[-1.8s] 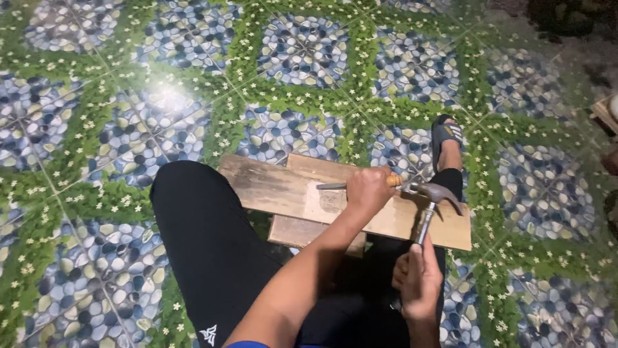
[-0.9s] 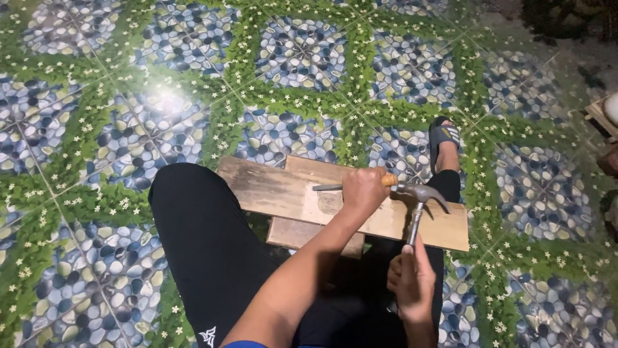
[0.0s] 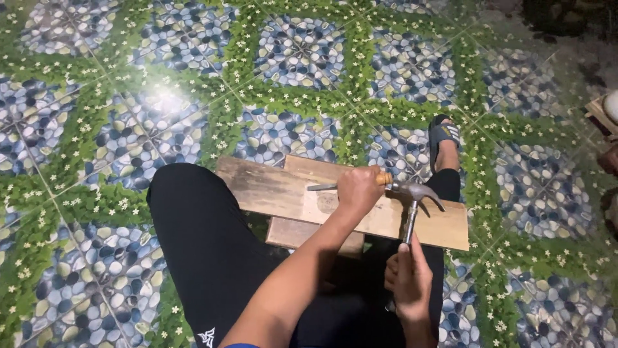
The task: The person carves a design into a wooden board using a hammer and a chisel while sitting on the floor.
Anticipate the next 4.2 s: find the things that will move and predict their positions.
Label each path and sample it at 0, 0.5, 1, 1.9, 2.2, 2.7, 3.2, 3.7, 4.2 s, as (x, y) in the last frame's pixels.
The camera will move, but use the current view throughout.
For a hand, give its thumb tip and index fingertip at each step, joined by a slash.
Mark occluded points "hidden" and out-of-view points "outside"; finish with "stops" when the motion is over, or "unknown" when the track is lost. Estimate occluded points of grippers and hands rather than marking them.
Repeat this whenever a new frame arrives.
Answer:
wooden-handled chisel: (350, 184) (349, 184) (348, 183) (348, 184) (348, 183) (348, 185) (347, 185) (358, 195) (354, 190)
left hand: (375, 181)/(377, 178) (370, 183)/(376, 177) (372, 180)/(373, 181) (370, 180)/(373, 180) (369, 180)/(374, 181) (371, 183)/(373, 181) (361, 181)/(372, 188) (377, 194)/(385, 195) (372, 190)/(379, 192)

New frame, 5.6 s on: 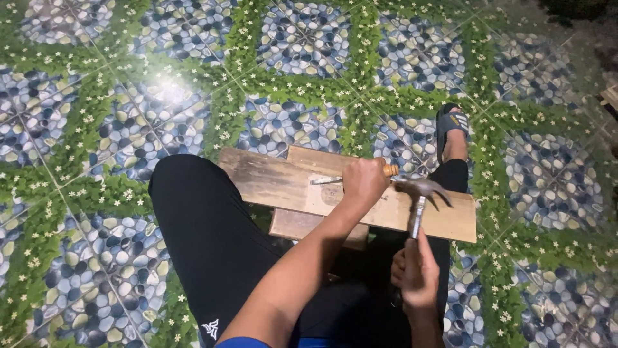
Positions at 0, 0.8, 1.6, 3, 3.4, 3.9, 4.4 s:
right hand: (409, 242)/(416, 222) (419, 237)/(424, 217) (420, 232)/(409, 253) (409, 243)/(415, 226) (411, 242)/(418, 221) (414, 241)/(422, 220) (409, 243)/(418, 222)

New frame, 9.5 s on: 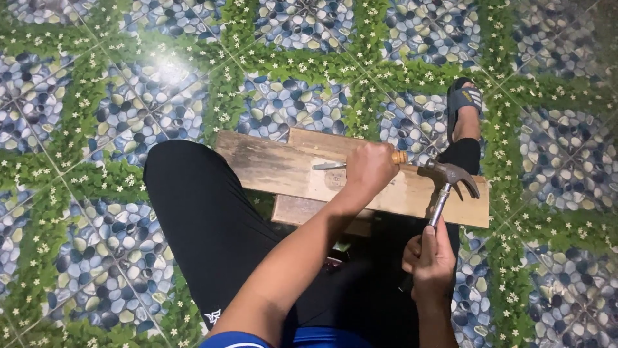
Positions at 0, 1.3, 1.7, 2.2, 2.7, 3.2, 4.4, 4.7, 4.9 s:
metal claw hammer: (437, 207) (429, 210) (431, 209) (429, 210) (427, 209) (422, 208) (436, 210) (436, 210) (430, 209)
left hand: (374, 163)/(383, 168) (374, 162)/(382, 165) (378, 167)/(386, 166) (373, 169)/(382, 170) (374, 167)/(383, 168) (372, 166)/(382, 167) (386, 164)/(395, 162) stops
right hand: (429, 228)/(432, 204) (421, 234)/(425, 213) (423, 232)/(425, 207) (420, 234)/(428, 209) (417, 232)/(418, 211) (414, 232)/(418, 210) (427, 232)/(426, 212) (426, 233)/(429, 209) (421, 234)/(426, 210)

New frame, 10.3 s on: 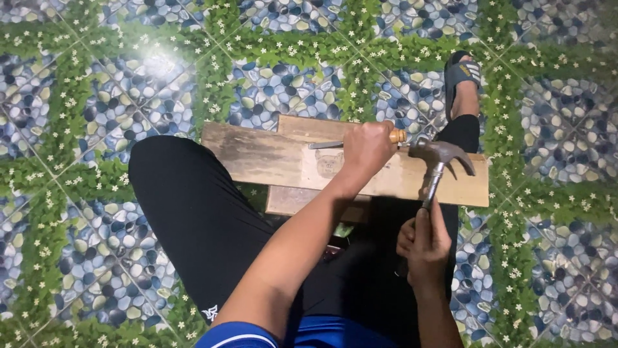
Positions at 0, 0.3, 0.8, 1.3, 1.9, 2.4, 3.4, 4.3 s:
metal claw hammer: (431, 189) (427, 188) (425, 188) (428, 188) (418, 187) (427, 189) (433, 192) (423, 190)
left hand: (372, 141)/(383, 144) (373, 141)/(383, 144) (371, 142)/(380, 147) (370, 141)/(379, 145) (367, 142)/(375, 147) (379, 135)/(386, 138) (387, 144)/(392, 144) (377, 144)/(384, 147)

